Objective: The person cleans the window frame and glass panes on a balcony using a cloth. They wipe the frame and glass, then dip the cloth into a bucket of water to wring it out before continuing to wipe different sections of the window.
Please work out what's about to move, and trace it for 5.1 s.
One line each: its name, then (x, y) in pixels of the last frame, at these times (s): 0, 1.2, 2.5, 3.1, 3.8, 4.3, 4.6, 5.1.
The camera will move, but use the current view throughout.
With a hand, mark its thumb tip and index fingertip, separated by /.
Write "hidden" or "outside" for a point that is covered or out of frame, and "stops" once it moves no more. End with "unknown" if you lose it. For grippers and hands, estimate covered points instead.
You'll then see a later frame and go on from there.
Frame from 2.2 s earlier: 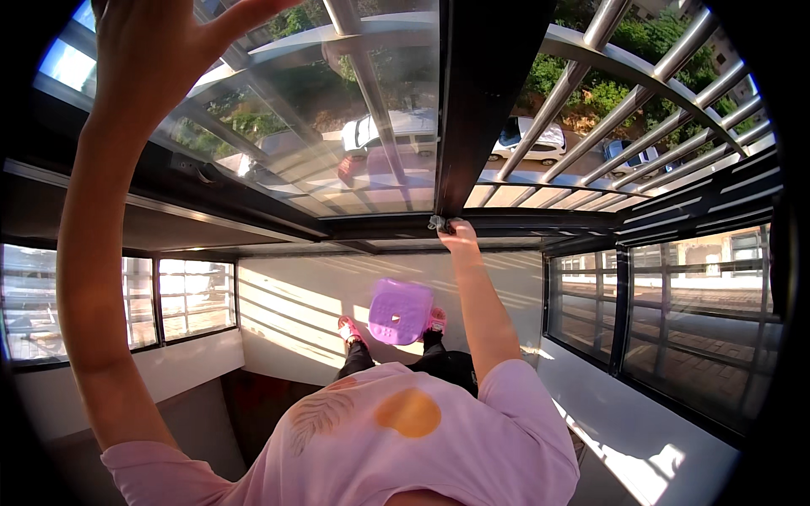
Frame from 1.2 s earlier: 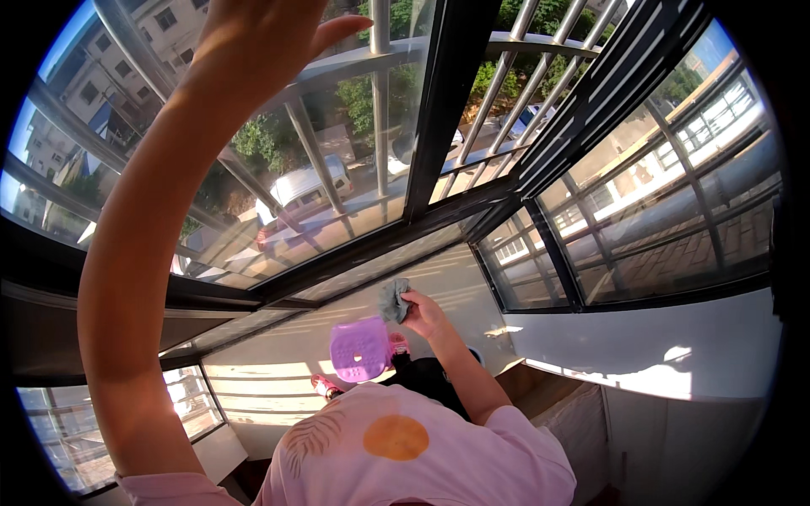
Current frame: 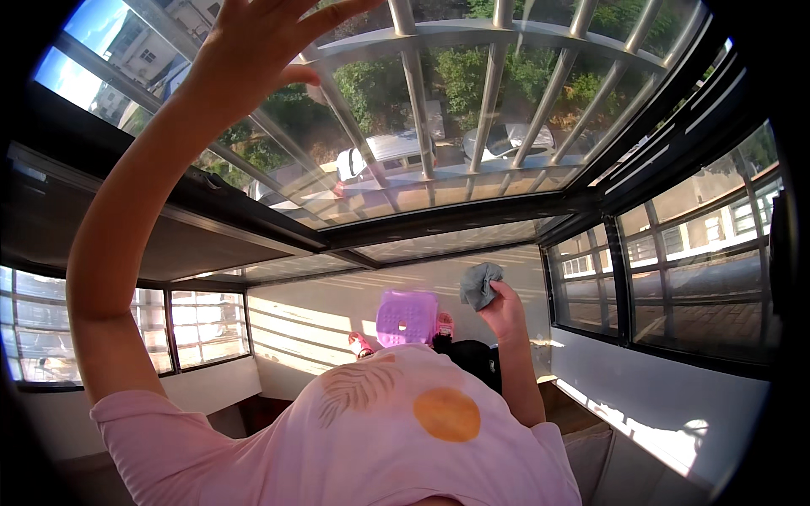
grey cleaning cloth: (480, 285) (454, 286) hidden hidden hidden hidden hidden (161, 166)
left hand: (315, 89)/outside (435, 111)/(451, 98) (84, 120)/(73, 107) unknown
right hand: (492, 281)/(483, 268) (468, 284)/(457, 267) unknown

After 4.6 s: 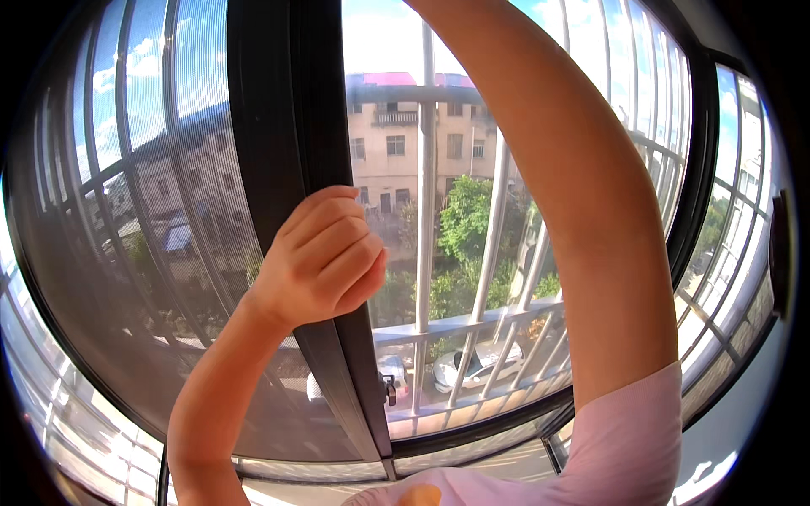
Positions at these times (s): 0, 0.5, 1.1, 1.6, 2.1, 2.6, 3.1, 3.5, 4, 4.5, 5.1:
grey cleaning cloth: (382, 13) (358, 365) (399, 485) (387, 461) (392, 454) (396, 456) (472, 430) (401, 450) (417, 446) (434, 441) (542, 403)
left hand: (374, 247)/(374, 250) (318, 412)/(316, 409) (332, 477)/(333, 481) outside outside (375, 501)/(375, 500) (423, 415)/(425, 412) (423, 352)/(451, 330) (420, 355)/(459, 329) (415, 353)/(453, 328) (366, 356)/(399, 322)
right hand: outside (367, 387)/(357, 377) (401, 480)/(392, 474) (391, 455)/(387, 454) (398, 447)/(397, 448) (397, 450)/(397, 450) (469, 426)/(466, 424) (415, 438)/(412, 436) (419, 443)/(420, 437) (438, 433)/(436, 433) (547, 394)/(547, 394)

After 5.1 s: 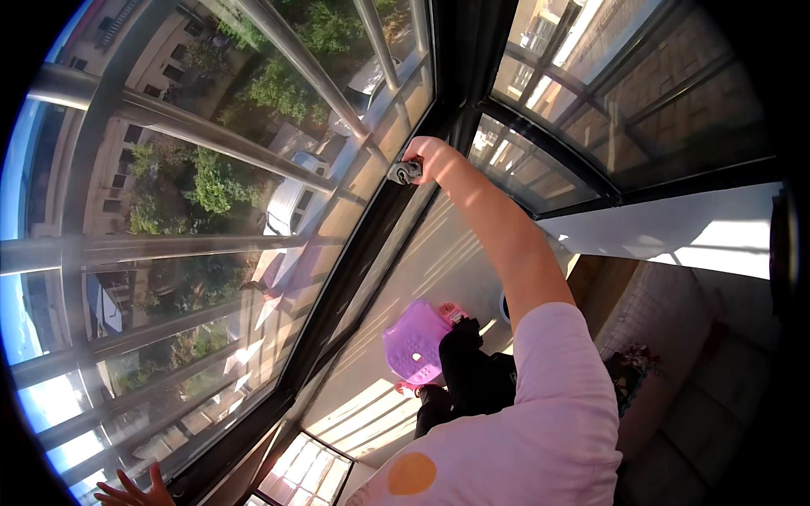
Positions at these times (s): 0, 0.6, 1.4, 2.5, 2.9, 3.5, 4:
grey cleaning cloth: (405, 171) (430, 132) (406, 159) (300, 362) (303, 373) (153, 499) (140, 477)
left hand: (149, 461)/(113, 463) (154, 467)/(116, 467) (145, 463)/(114, 469) (158, 450)/(119, 449) (159, 434)/(122, 440) outside outside
right hand: (402, 153)/(401, 152) (439, 124)/(439, 122) (399, 156)/(405, 156) (292, 349)/(295, 347) (301, 368)/(293, 367) (164, 504)/(143, 495) (141, 475)/(128, 475)

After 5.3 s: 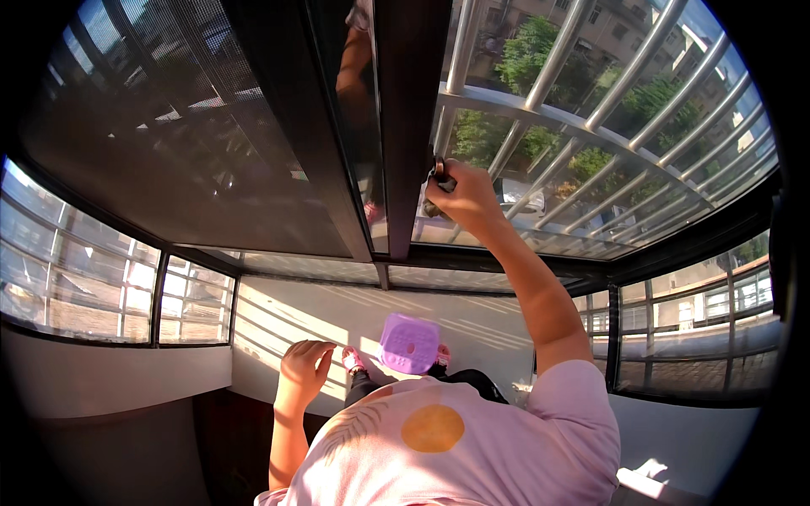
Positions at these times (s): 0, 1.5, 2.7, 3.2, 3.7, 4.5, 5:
grey cleaning cloth: (438, 187) (638, 239) hidden hidden hidden hidden hidden
black-framed sliding window pane: (240, 114) (643, 136) hidden hidden hidden hidden hidden
left hand: (328, 351)/(331, 347) (570, 134)/(641, 104) (592, 147)/(657, 123) (571, 104)/(637, 95) (610, 155)/(669, 138) (607, 166)/(657, 137) (602, 167)/(651, 135)
right hand: (428, 181)/(437, 178) (636, 238)/(641, 238) (719, 173)/(727, 164) unknown

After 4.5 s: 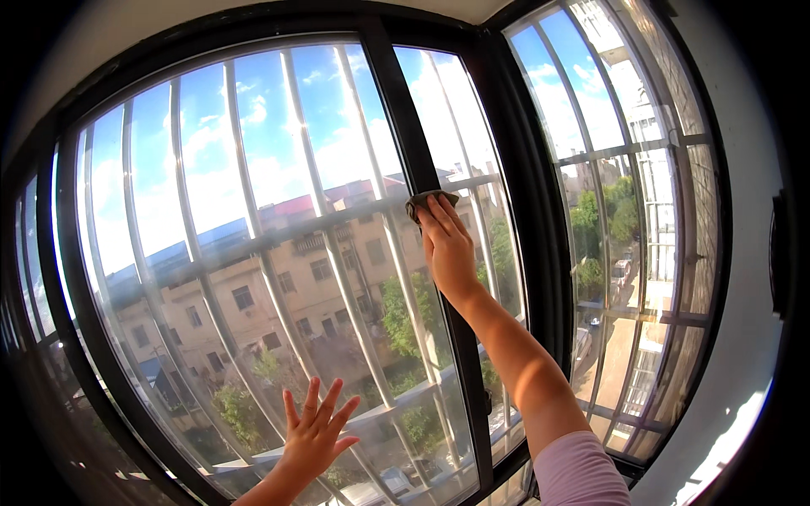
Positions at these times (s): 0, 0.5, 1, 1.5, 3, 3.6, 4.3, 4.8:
grey cleaning cloth: (429, 204) (398, 103) (443, 266) outside outside outside outside outside
left hand: (356, 443)/(357, 399) (359, 445)/(358, 399) (399, 488)/(403, 481) outside outside outside outside outside
right hand: (426, 224)/(421, 208) (395, 113)/(391, 104) (442, 290)/(433, 273) outside outside outside outside outside

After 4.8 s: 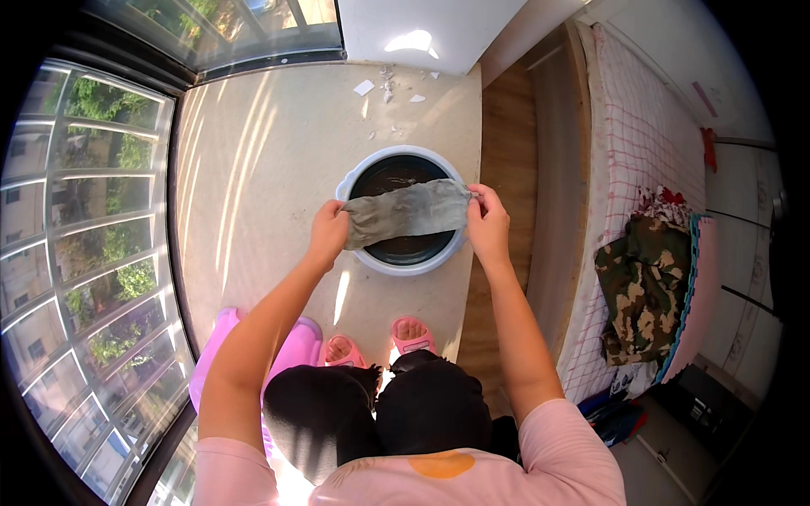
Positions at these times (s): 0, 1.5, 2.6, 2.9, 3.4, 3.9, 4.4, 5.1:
grey cleaning cloth: (405, 211) (385, 203) (396, 222) (402, 207) (412, 208) (415, 228) (427, 218) (403, 210)
left hand: (344, 214)/(349, 209) (388, 195)/(399, 200) (397, 202)/(393, 205) (389, 225)/(392, 198) (404, 205)/(398, 195) (391, 230)/(403, 210) (442, 219)/(419, 232) (405, 200)/(396, 220)
right hand: (472, 199)/(470, 187) (364, 222)/(374, 223) (406, 194)/(416, 197) (415, 207)/(416, 202) (425, 206)/(410, 216) (408, 230)/(400, 235) (410, 248)/(426, 258) (406, 225)/(411, 213)

